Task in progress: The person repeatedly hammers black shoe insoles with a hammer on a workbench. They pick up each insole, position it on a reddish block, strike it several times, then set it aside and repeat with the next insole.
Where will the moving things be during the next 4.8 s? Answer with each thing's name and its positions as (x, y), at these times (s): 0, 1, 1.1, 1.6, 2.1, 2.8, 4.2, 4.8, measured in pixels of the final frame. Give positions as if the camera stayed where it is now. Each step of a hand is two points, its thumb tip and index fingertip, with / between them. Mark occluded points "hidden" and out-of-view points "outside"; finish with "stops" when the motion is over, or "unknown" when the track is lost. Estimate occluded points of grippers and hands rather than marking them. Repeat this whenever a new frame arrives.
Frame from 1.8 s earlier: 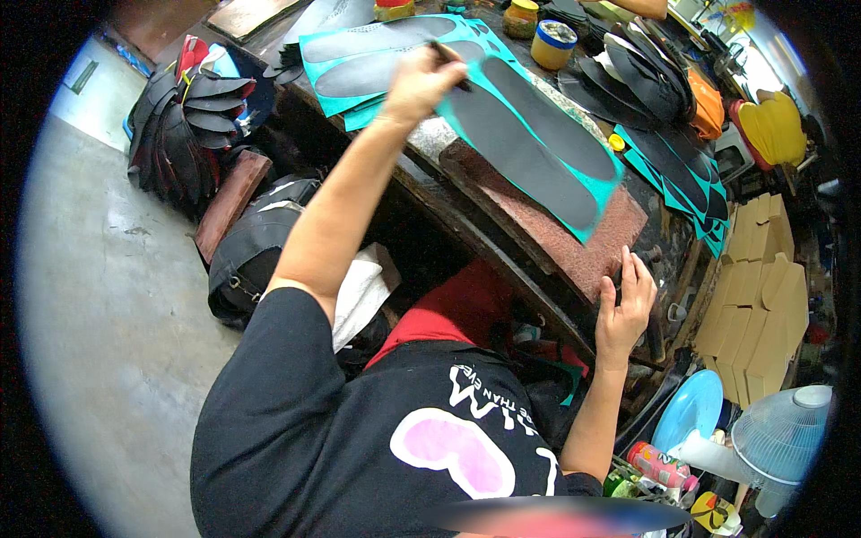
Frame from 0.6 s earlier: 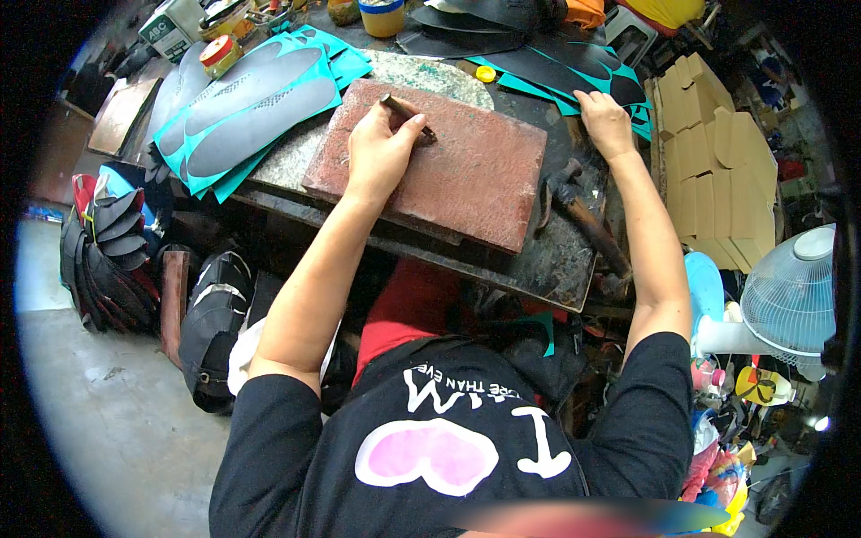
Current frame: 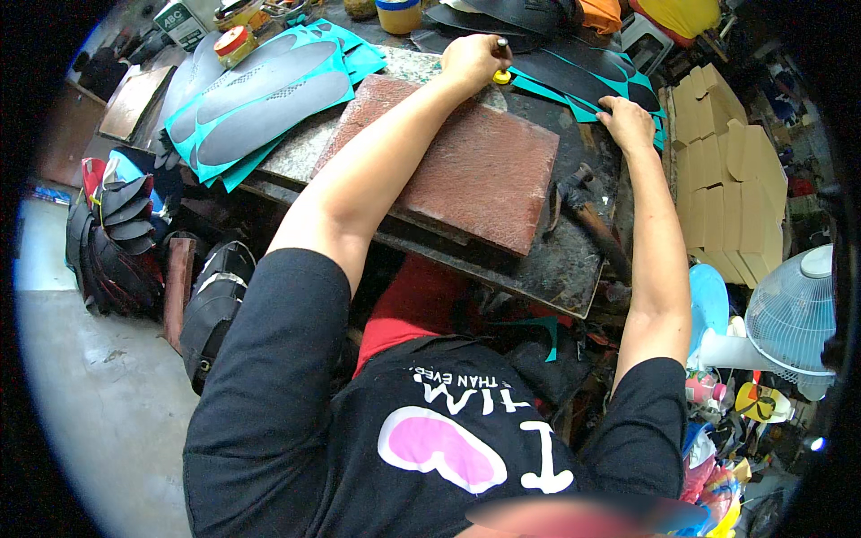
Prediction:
teal sheet with two black insoles: (587, 81) (562, 56) (579, 53) (632, 23) (428, 171) (428, 186) (437, 186) (437, 186)
slim metal punch: (502, 51) (406, 70) (404, 69) (284, 71) (335, 126) (361, 90) (396, 84) (407, 84)
claw hammer with wooden handle: (587, 215) (587, 215) (587, 215) (587, 215) (587, 215) (587, 215) (522, 113) (521, 113)
left hand: (509, 66)/(503, 57) (422, 67)/(415, 66) (422, 67)/(415, 66) (298, 59)/(289, 61) (343, 119)/(338, 115) (373, 87)/(372, 86) (411, 80)/(406, 77) (422, 82)/(417, 80)
right hand: (600, 115)/(603, 102) (637, 71)/(625, 65) (657, 56)/(641, 45) (692, 84)/(674, 52) (512, 167)/(524, 125) (514, 218)/(535, 178) (526, 126)/(538, 104) (529, 126)/(545, 101)

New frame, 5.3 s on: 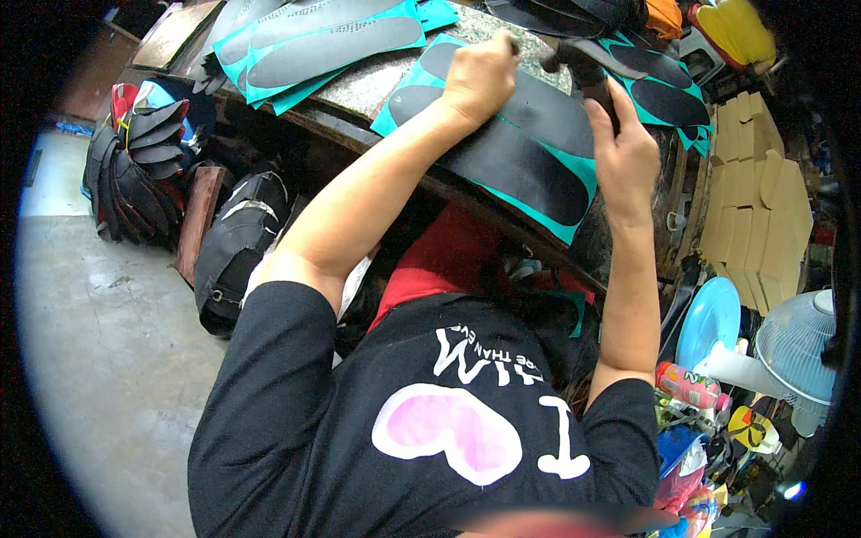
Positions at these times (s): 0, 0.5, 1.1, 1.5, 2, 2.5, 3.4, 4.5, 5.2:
slim metal punch: (513, 47) (531, 55) (522, 48) (547, 63) (544, 66) (472, 32) (514, 41) (471, 37) (492, 42)
claw hammer with wooden handle: (593, 81) (595, 80) (619, 93) (642, 76) (618, 128) (618, 126) (616, 123) (599, 77) (617, 69)
left hand: (514, 52)/(504, 46) (527, 61)/(520, 53) (531, 62)/(523, 54) (546, 74)/(537, 62) (551, 66)/(552, 66) (491, 34)/(487, 34) (523, 45)/(516, 41) (487, 33)/(482, 33) (505, 42)/(498, 41)
right hand: (591, 101)/(610, 78) (603, 104)/(619, 84) (611, 109)/(627, 87) (639, 107)/(658, 81) (617, 141)/(632, 129) unknown

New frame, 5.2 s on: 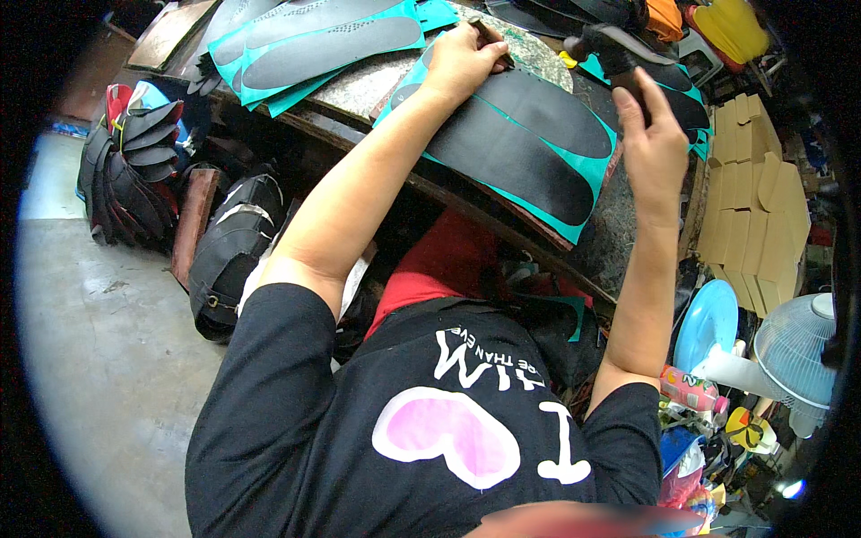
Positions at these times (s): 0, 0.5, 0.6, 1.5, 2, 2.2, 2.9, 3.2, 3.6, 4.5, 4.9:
slim metal punch: (492, 43) (492, 40) (501, 46) (535, 54) (470, 37) (478, 37) (513, 44) (489, 39) (529, 51) (481, 39) (494, 37)
claw hammer with wooden handle: (622, 74) (624, 88) (655, 72) (616, 94) (617, 107) (656, 63) (678, 60) (625, 87) (608, 81) (623, 102) (678, 57)
left hand: (506, 43)/(499, 43) (510, 43)/(506, 41) (511, 46)/(504, 45) (538, 58)/(530, 48) (487, 40)/(481, 38) (492, 44)/(484, 36) (511, 58)/(512, 46) (511, 45)/(503, 46) (524, 56)/(518, 47) (495, 39)/(489, 36) (508, 49)/(493, 41)
right hand: (620, 90)/(633, 70) (622, 105)/(635, 87) (651, 104)/(665, 82) (609, 115)/(625, 99) (616, 122)/(629, 104) (647, 98)/(663, 70) (650, 88)/(675, 62) (625, 100)/(638, 84) (606, 98)/(624, 77) (621, 115)/(633, 101) (648, 89)/(662, 56)

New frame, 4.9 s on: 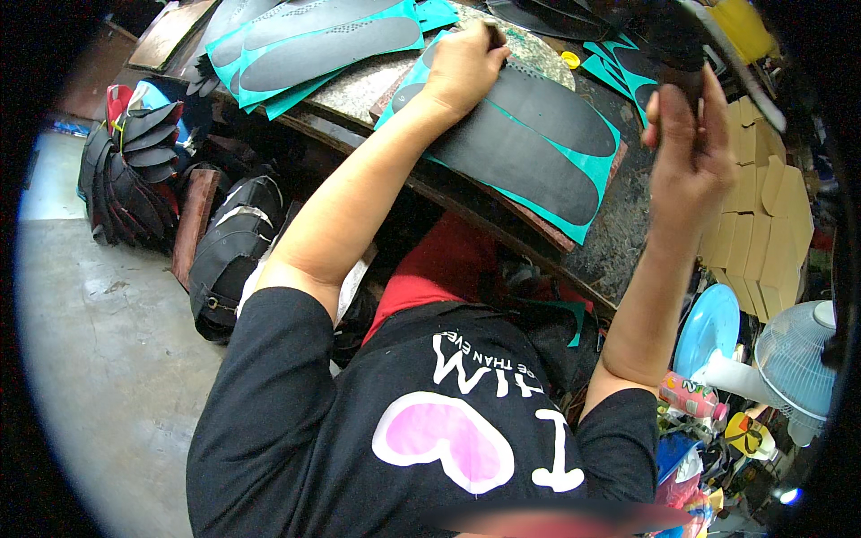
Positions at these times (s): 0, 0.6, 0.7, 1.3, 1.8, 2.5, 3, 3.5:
slim metal punch: (495, 38) (527, 48) (528, 50) (524, 49) (485, 39) (501, 44) (488, 41) (524, 49)
claw hammer with wooden handle: (683, 61) (652, 62) (607, 82) (609, 90) (644, 76) (682, 63) (620, 91) (609, 84)
left hand: (510, 50)/(494, 41) (525, 61)/(518, 49) (520, 54)/(513, 46) (524, 54)/(518, 48) (499, 42)/(486, 38) (515, 50)/(505, 45) (499, 39)/(488, 37) (522, 56)/(511, 46)
right hand: (652, 94)/(667, 59) (631, 90)/(650, 58) (607, 97)/(623, 71) (606, 108)/(621, 87) (641, 105)/(653, 79) (664, 103)/(679, 77) (614, 106)/(630, 89) (612, 100)/(628, 80)

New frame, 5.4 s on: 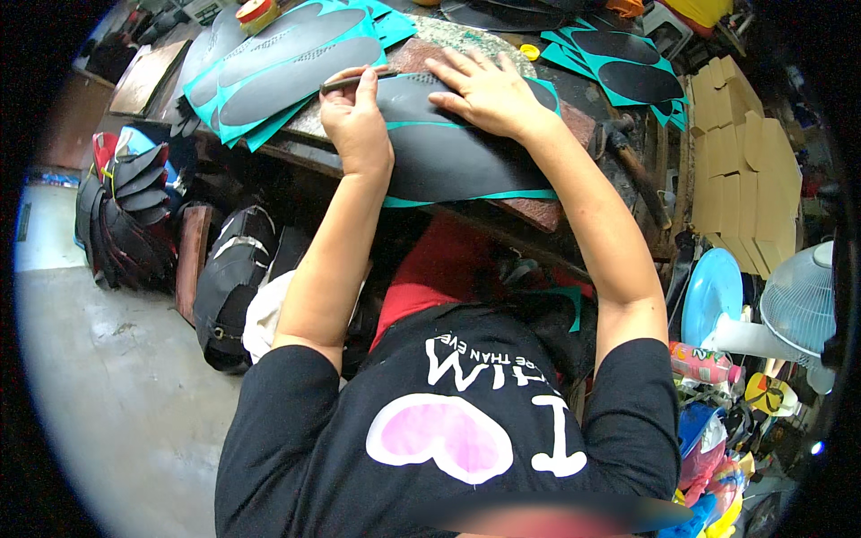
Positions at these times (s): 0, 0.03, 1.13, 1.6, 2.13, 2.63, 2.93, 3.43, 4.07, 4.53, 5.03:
teal sheet with two black insoles: (455, 134) (455, 134) (471, 111) (478, 116) (542, 59) (436, 81) (456, 97) (582, 75) (407, 86) (398, 92) (420, 93)
slim metal punch: (357, 81) (359, 79) (434, 2) (364, 94) (296, 117) (342, 107) (324, 94) (367, 120) (281, 153) (304, 96) (324, 102)
claw hammer with wooden handle: (630, 161) (630, 161) (630, 161) (630, 161) (630, 161) (630, 161) (630, 161) (630, 161) (630, 161) (630, 161) (598, 114)
left hand: (369, 69)/(359, 69) (371, 68)/(361, 67) (457, 5)/(451, 1) (377, 91)/(373, 86) (309, 111)/(299, 105) (350, 105)/(346, 98) (329, 87)/(325, 81) (377, 115)/(371, 110) (280, 145)/(278, 142) (315, 89)/(307, 84) (328, 97)/(326, 93)
right hand: (436, 100)/(433, 61) (441, 98)/(443, 58) (506, 134)/(516, 89) (560, 105)/(587, 89) (642, 42)/(641, 33) (524, 72)/(548, 40) (560, 73)/(553, 48) (666, 86)/(669, 59) (497, 54)/(497, 24) (626, 151)/(641, 136) (610, 141)/(607, 130)

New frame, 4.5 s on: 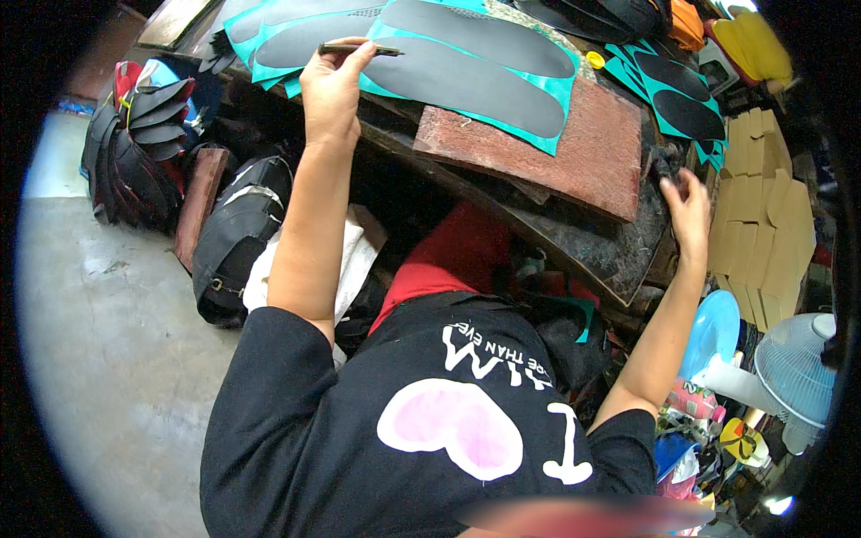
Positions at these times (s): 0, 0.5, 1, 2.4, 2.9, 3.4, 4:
teal sheet with two black insoles: (467, 67) (487, 74) (471, 84) stops
slim metal punch: (361, 50) (380, 61) (424, 43) (504, 58) (487, 54) (490, 57) (517, 67)
claw hammer with wooden handle: (666, 167) (659, 141) (586, 136) (663, 86) (698, 109) (703, 114) (697, 134)
left hand: (374, 45)/(366, 38) (385, 56)/(382, 51) (432, 48)/(429, 41) (503, 68)/(495, 58) (503, 66)/(495, 57) (507, 66)/(498, 58) (525, 79)/(519, 68)
right hand: (663, 178)/(679, 167) (658, 168)/(656, 155) (592, 165)/(602, 138) (629, 127)/(653, 82) (659, 145)/(686, 104) (673, 158)/(699, 120) (658, 160)/(686, 121)

